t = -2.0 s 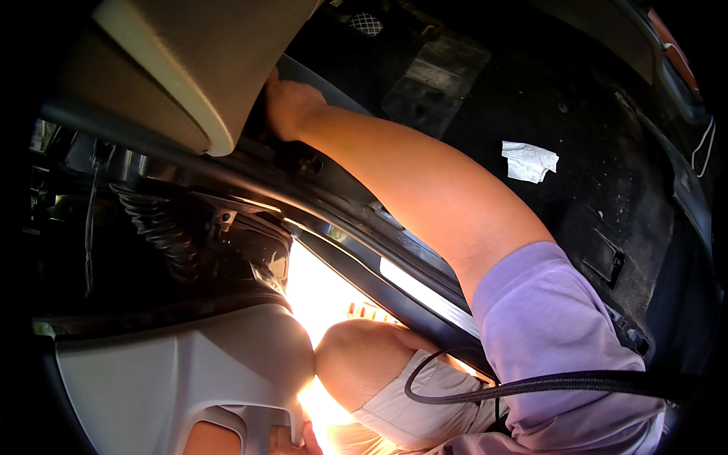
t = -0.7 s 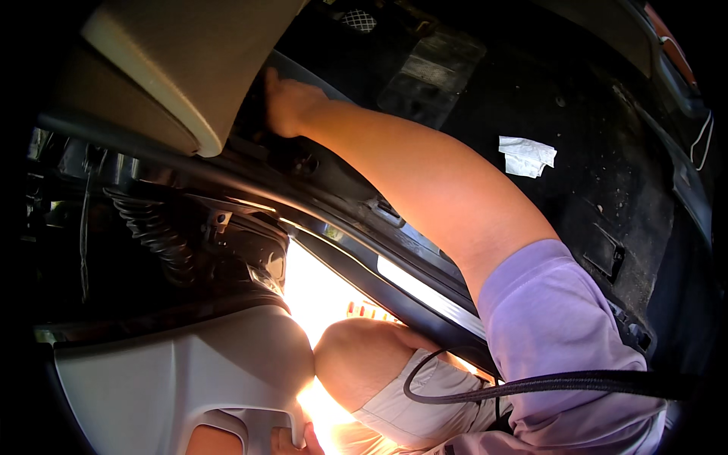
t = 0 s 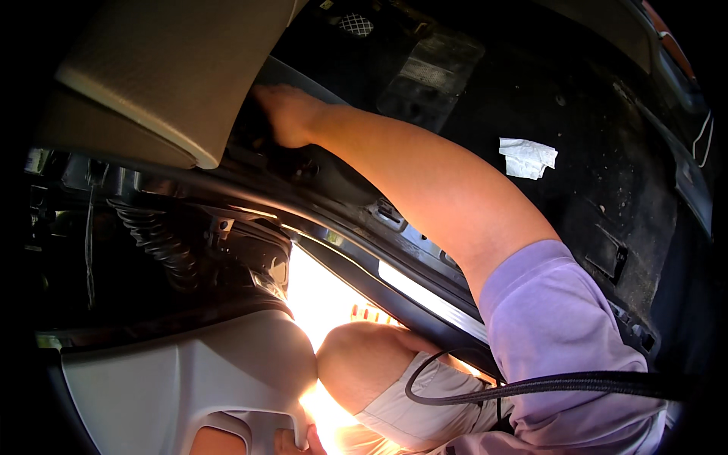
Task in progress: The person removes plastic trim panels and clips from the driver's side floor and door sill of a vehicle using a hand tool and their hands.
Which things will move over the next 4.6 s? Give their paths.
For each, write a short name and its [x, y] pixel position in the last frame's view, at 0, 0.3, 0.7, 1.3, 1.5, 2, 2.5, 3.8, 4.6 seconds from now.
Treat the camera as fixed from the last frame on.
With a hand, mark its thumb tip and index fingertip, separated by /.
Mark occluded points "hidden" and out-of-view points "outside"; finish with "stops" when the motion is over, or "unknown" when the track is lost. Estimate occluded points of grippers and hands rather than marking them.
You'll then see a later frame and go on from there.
small dark hand tool: hidden hidden [276, 100] [279, 93] [281, 91] [283, 85] [275, 90] hidden hidden
left hand: [308, 431]/[289, 427] [309, 430]/[292, 428] [308, 430]/[291, 430] [308, 431]/[295, 429] [300, 436]/[292, 425] [308, 430]/[294, 427] [308, 430]/[292, 428] [328, 414]/[314, 418] [323, 422]/[298, 416]
right hand: [275, 119]/[261, 87] [277, 120]/[273, 95] [275, 108]/[276, 99] [279, 115]/[275, 114] [276, 103]/[280, 97] [273, 93]/[280, 92] [266, 101]/[273, 97] [284, 118]/[281, 105] [285, 102]/[294, 86]

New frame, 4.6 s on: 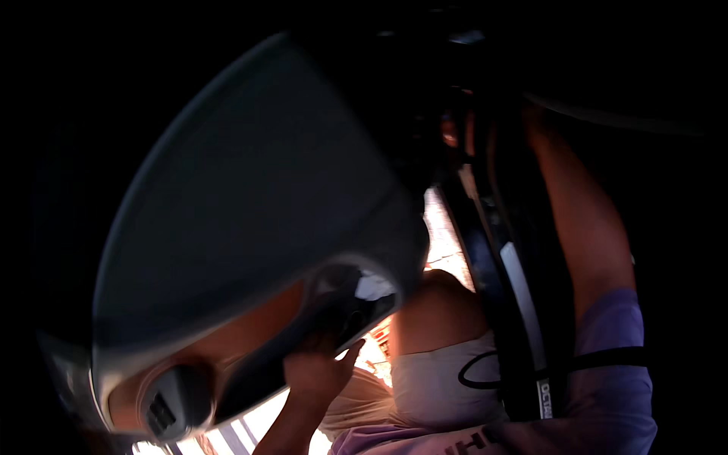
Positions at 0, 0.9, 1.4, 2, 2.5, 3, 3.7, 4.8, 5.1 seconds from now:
black plastic footrest panel: [556, 123] [556, 123] [556, 123] [556, 123] [549, 124] [580, 180] [641, 269] [596, 370] [607, 375]
small dark hand tool: hidden [517, 83] hidden hidden hidden [574, 111] [663, 311] [614, 395] [614, 406]
left hand: [361, 342]/[339, 324] [329, 341]/[326, 323] [329, 337]/[324, 314] [318, 338]/[315, 319] [330, 344]/[324, 324] [332, 343]/[332, 322] [361, 326]/[334, 325] [360, 327]/[345, 322] [360, 328]/[344, 324]
right hand: [500, 90]/[510, 86] [507, 84]/[512, 83] [503, 93]/[509, 78] [496, 95]/[512, 62] [498, 96]/[492, 79] [558, 106]/[566, 98] [673, 301]/[673, 290] [628, 382]/[629, 379] [632, 396]/[633, 389]

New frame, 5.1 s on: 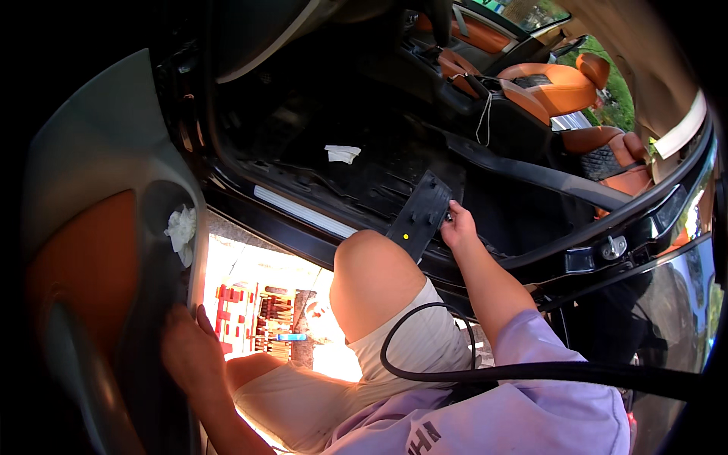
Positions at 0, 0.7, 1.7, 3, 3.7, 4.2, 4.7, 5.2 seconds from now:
black plastic footrest panel: [420, 216] [425, 212] [408, 229] hidden hidden hidden hidden hidden
long dark plastic sill trim: [543, 176] [543, 176] [543, 176] hidden [513, 194] [543, 153] [571, 103] [540, 57]
left hand: [196, 310]/[186, 321] [196, 308]/[190, 319] [188, 314]/[185, 319] [199, 312]/[190, 324] [188, 318]/[175, 334] [193, 313]/[180, 331] [192, 321]/[172, 326] [192, 330]/[176, 336]
right hand: [450, 198]/[445, 196] [433, 176]/[427, 174] [441, 229]/[454, 234] outside [498, 170]/[496, 192] [522, 122]/[521, 129] [563, 72]/[555, 78] [499, 34]/[500, 41]

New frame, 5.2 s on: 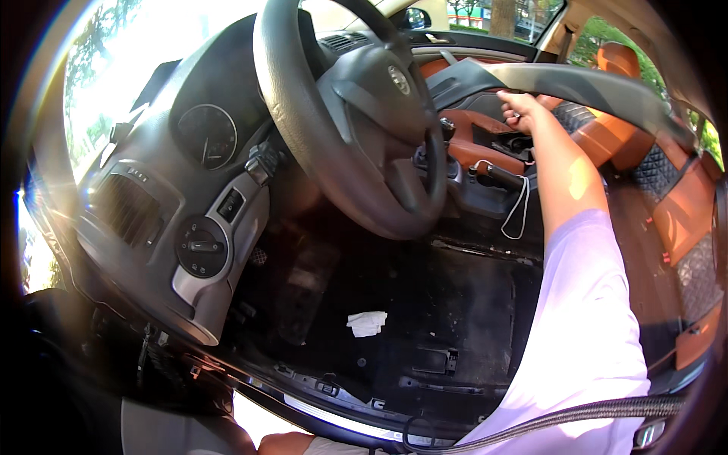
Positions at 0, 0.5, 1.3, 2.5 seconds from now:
black floor carpet: [415, 313] [415, 313] [398, 298] [407, 289]
right hand: [508, 81]/[513, 91] [453, 225]/[449, 224] [358, 347]/[376, 341] [412, 320]/[415, 295]

